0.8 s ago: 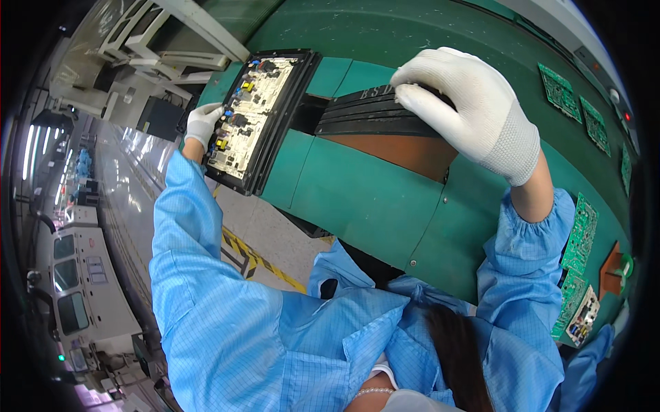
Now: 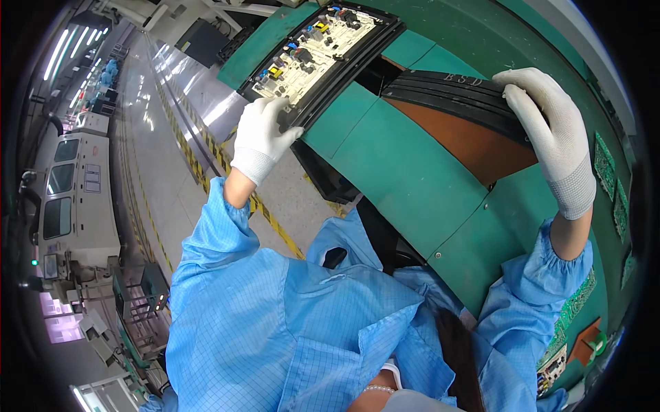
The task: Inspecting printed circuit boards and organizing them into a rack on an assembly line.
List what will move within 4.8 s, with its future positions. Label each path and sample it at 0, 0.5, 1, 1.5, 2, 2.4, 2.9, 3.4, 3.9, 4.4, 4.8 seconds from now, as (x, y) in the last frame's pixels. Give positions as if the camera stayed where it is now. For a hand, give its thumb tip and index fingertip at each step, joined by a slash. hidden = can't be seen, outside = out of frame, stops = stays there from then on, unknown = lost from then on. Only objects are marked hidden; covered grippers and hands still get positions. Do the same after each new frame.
left hand: (296, 129)/(285, 100) (271, 116)/(260, 95) (248, 95)/(249, 89) (252, 78)/(250, 71) (261, 64)/(258, 60) (291, 40)/(283, 37) (330, 52)/(323, 42) (346, 66)/(333, 53) (378, 39)/(367, 22) (323, 0)/outside (327, 7)/(321, 0)

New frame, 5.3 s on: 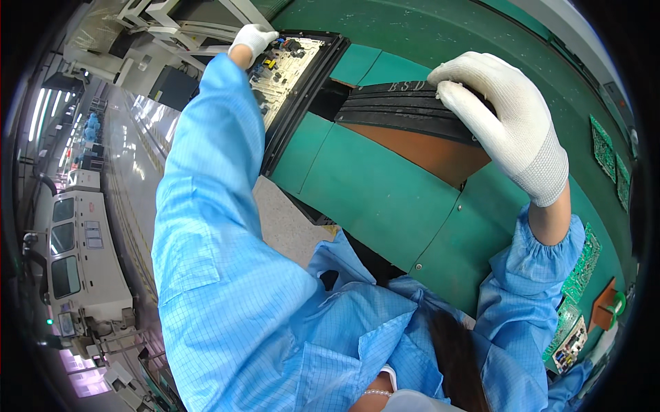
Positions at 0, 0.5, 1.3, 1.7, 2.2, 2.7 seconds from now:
cream and green circuit board: (274, 84) (269, 89) (246, 63) (226, 65) (363, 86) (368, 55)
left hand: (277, 34)/(267, 35) (271, 73)/(258, 68) (238, 46)/(230, 43) (226, 55)/(245, 32) (304, 73)/(335, 68) (322, 89)/(330, 65)
right hand: (451, 94)/(448, 83) (446, 90)/(444, 83) (443, 90)/(442, 83) (450, 69)/(446, 17) (447, 95)/(448, 75) unknown

